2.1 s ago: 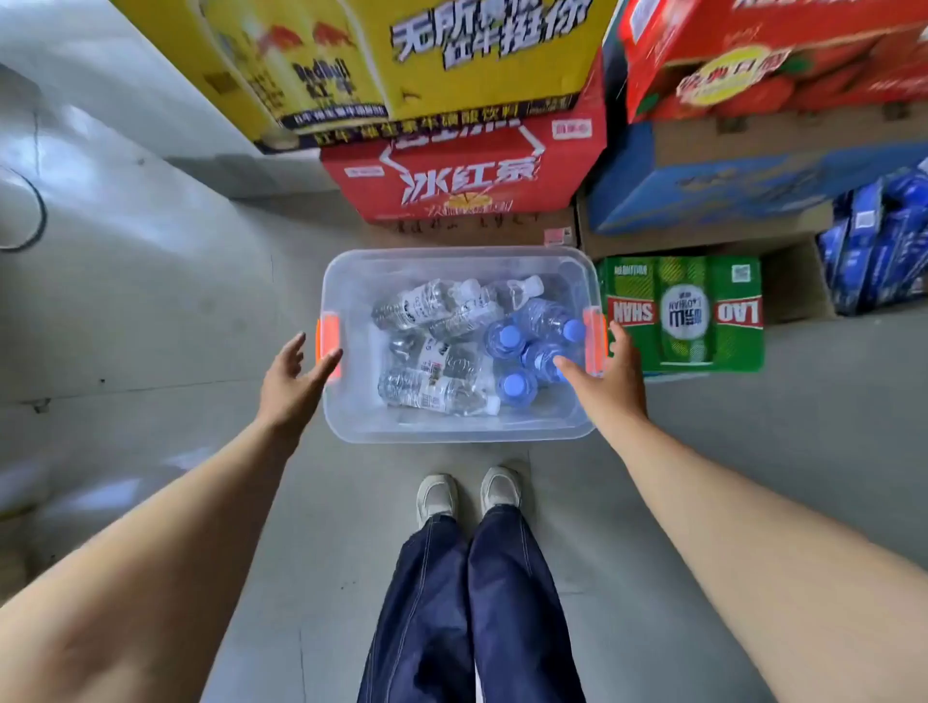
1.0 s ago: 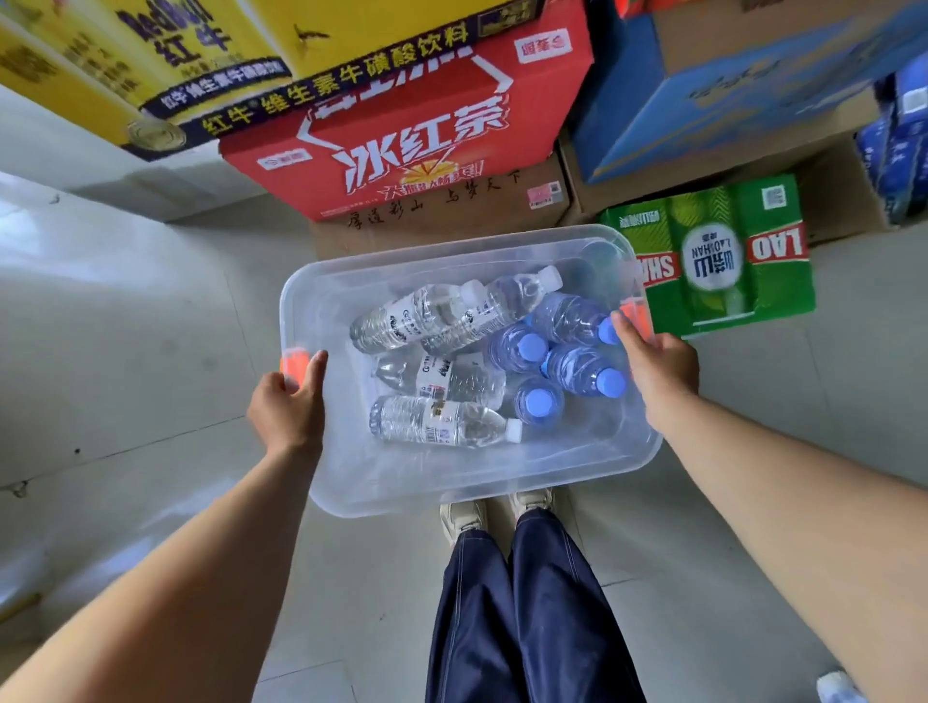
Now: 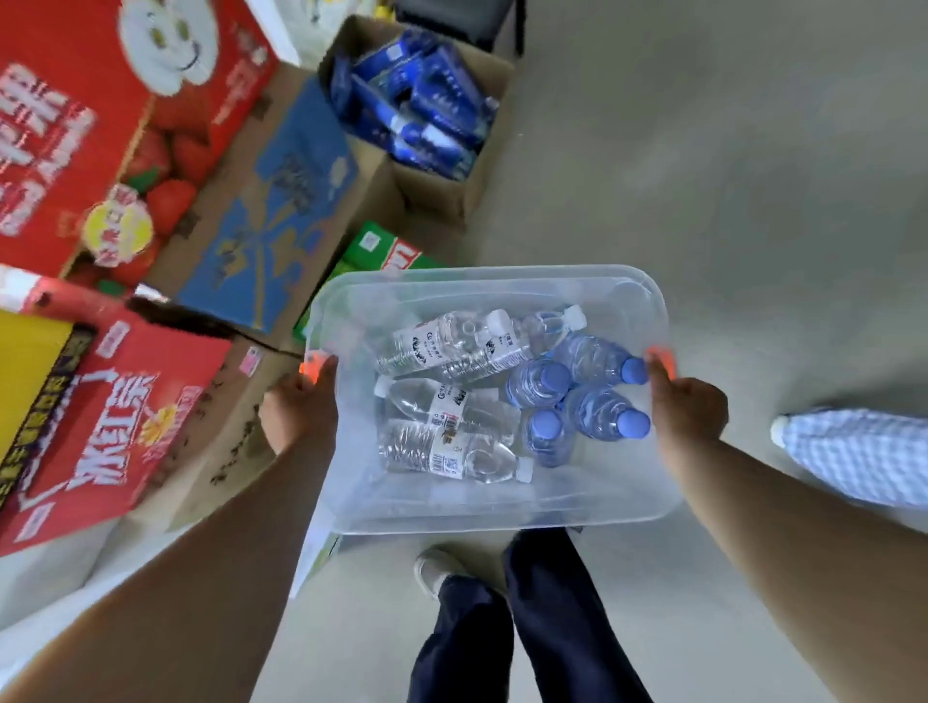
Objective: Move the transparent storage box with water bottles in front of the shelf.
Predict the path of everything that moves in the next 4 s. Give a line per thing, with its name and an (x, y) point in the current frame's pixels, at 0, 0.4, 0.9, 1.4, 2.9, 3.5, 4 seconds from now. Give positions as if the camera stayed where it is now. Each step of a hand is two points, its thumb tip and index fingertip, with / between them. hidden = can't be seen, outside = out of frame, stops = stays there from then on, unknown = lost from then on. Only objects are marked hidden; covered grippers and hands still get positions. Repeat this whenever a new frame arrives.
transparent storage box with orange latches: (490, 399) (641, 275) (810, 126) outside outside outside outside
blue-capped water bottle: (538, 384) (696, 264) (877, 125) outside outside outside outside
blue-capped water bottle: (599, 361) (786, 239) outside outside outside outside outside
blue-capped water bottle: (548, 433) (697, 313) (856, 167) outside outside outside outside
blue-capped water bottle: (605, 413) (776, 295) outside outside outside outside outside
white-capped clear water bottle: (441, 341) (602, 200) (805, 35) outside outside outside outside
white-capped clear water bottle: (512, 342) (680, 217) (880, 74) outside outside outside outside
left hand: (334, 349)/(325, 392) (493, 184)/(478, 227) outside/(675, 23) outside outside outside outside
right hand: (662, 344)/(657, 398) (824, 251)/(816, 309) outside outside outside outside outside

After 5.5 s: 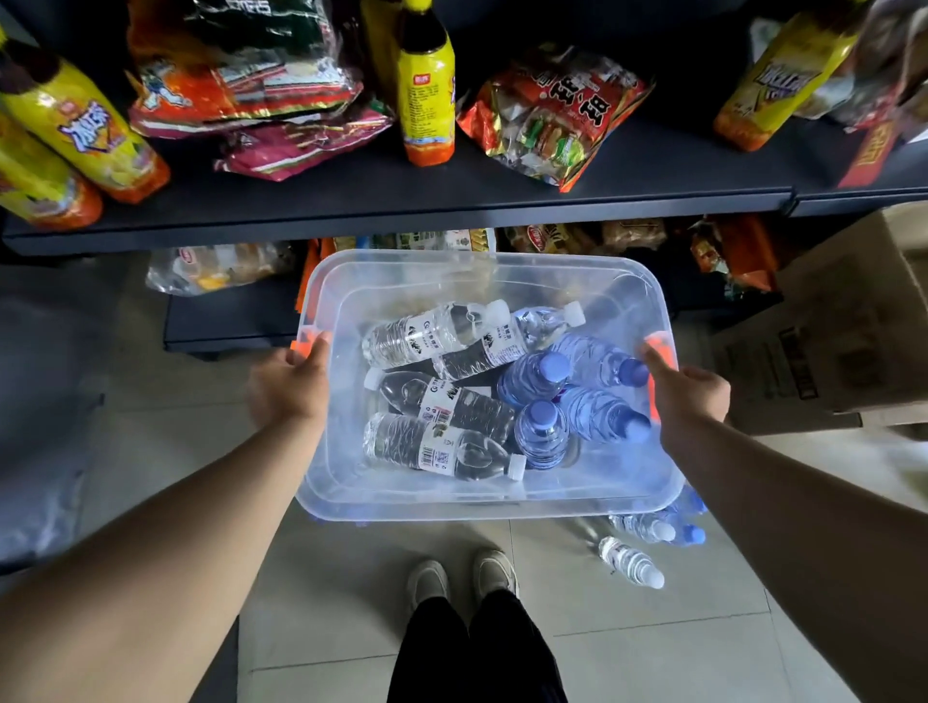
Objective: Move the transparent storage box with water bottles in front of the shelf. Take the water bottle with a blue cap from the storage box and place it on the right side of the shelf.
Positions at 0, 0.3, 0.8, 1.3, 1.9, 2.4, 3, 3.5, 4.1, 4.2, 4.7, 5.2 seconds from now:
blue-capped water bottle: (534, 378) (527, 370) (535, 367) (547, 363) (551, 359) (552, 357) (543, 347) (546, 340) outside hidden hidden hidden
blue-capped water bottle: (597, 361) (584, 351) (596, 355) (609, 354) (610, 355) (602, 357) (587, 325) (591, 322) outside hidden hidden hidden
blue-capped water bottle: (542, 432) (531, 420) (531, 415) (542, 407) (549, 406) (549, 406) (549, 406) (549, 406) (549, 406) (549, 406) hidden hidden
blue-capped water bottle: (602, 415) (586, 399) (598, 402) (612, 408) (619, 398) (619, 398) (619, 398) (619, 398) (619, 398) (619, 398) hidden hidden
white-capped clear water bottle: (432, 333) (429, 337) (441, 331) (454, 326) (443, 334) (443, 334) (443, 334) (443, 334) (443, 334) (443, 334) hidden hidden
white-capped clear water bottle: (508, 341) (504, 330) (514, 321) (529, 311) (553, 321) (553, 321) (553, 321) (553, 321) (553, 321) (553, 321) hidden hidden
left hand: (317, 329)/(314, 374) (324, 337)/(319, 381) (338, 324)/(326, 374) (356, 321)/(343, 365) (457, 355)/(427, 332) (571, 368)/(555, 330) (560, 356)/(552, 325) (561, 340)/(552, 314) outside unknown
right hand: (645, 341)/(664, 390) (625, 326)/(640, 371) (640, 330)/(653, 375) (652, 327)/(666, 373) (629, 382)/(660, 343) (643, 420)/(646, 387) (593, 315)/(603, 290) (586, 309)/(599, 294) unknown

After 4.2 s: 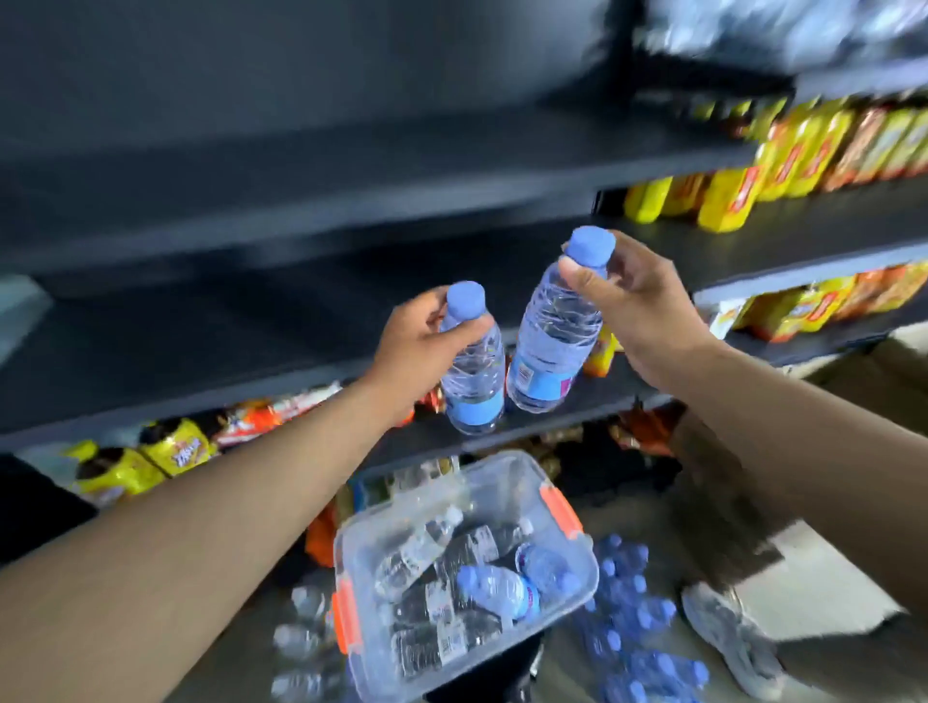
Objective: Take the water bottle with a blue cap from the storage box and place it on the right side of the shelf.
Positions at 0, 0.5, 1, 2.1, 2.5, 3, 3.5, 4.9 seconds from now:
blue-capped water bottle: (471, 362) outside (453, 32) (441, 81) (461, 75) (480, 69) (486, 70) (492, 75)
blue-capped water bottle: (560, 325) outside outside (535, 74) stops
left hand: (495, 324)/(482, 298) outside outside (459, 103)/(440, 54) (494, 118)/(455, 82) (509, 106)/(476, 81) (510, 98)/(482, 79) (504, 89)/(488, 29)
right hand: (557, 261)/(564, 257) outside outside (527, 98)/(541, 62) (523, 89)/(548, 52) (527, 97)/(544, 63) (531, 92)/(549, 58) (566, 68)/(578, 14)

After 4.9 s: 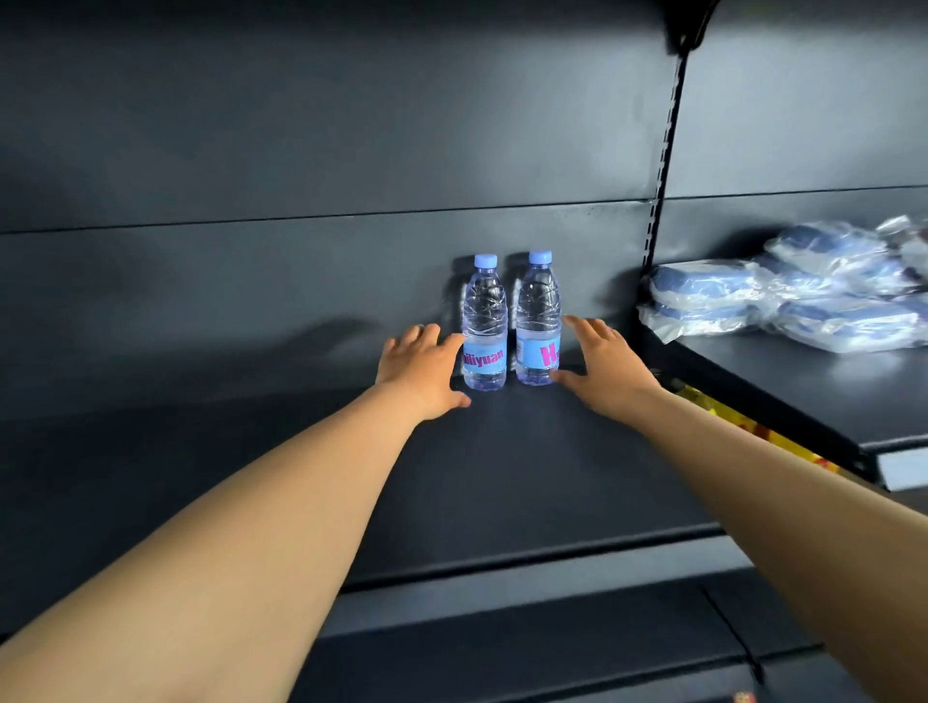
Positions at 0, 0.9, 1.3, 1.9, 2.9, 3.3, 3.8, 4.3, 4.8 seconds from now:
blue-capped water bottle: hidden outside outside outside outside outside outside outside (385, 467)
blue-capped water bottle: hidden outside outside outside outside outside outside outside (551, 414)
left hand: (469, 401)/(455, 330) outside outside outside outside outside outside outside (434, 346)/(415, 303)
right hand: (549, 379)/(564, 318) outside outside outside outside outside outside unknown

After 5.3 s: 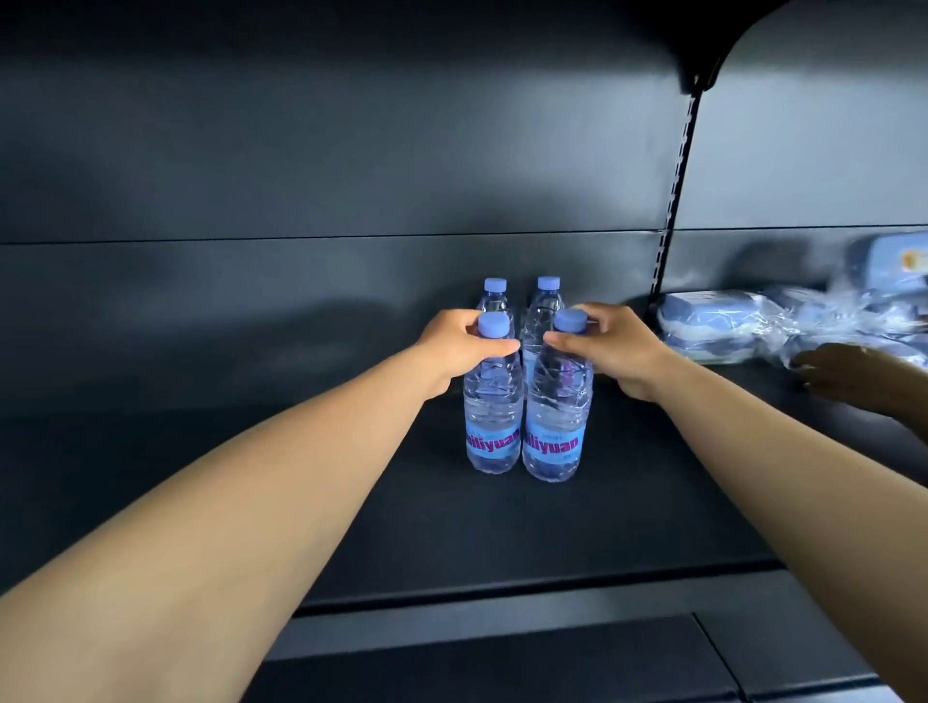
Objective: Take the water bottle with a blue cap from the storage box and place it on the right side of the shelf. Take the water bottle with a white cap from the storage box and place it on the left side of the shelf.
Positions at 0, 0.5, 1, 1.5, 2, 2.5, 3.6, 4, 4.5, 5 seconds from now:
blue-capped water bottle: (493, 396) (497, 370) stops
blue-capped water bottle: (558, 399) (552, 383) (556, 371) (555, 361) stops
left hand: (516, 348)/(507, 329) (517, 320)/(507, 315) (520, 402)/(496, 361) (516, 395)/(497, 360) (512, 397)/(482, 359) (368, 500)/(365, 392) outside outside outside outside
right hand: (542, 339)/(548, 329) (542, 376)/(549, 330) (542, 409)/(563, 368) (550, 397)/(557, 365) (559, 412)/(569, 371) (507, 485)/(524, 386) outside outside outside outside

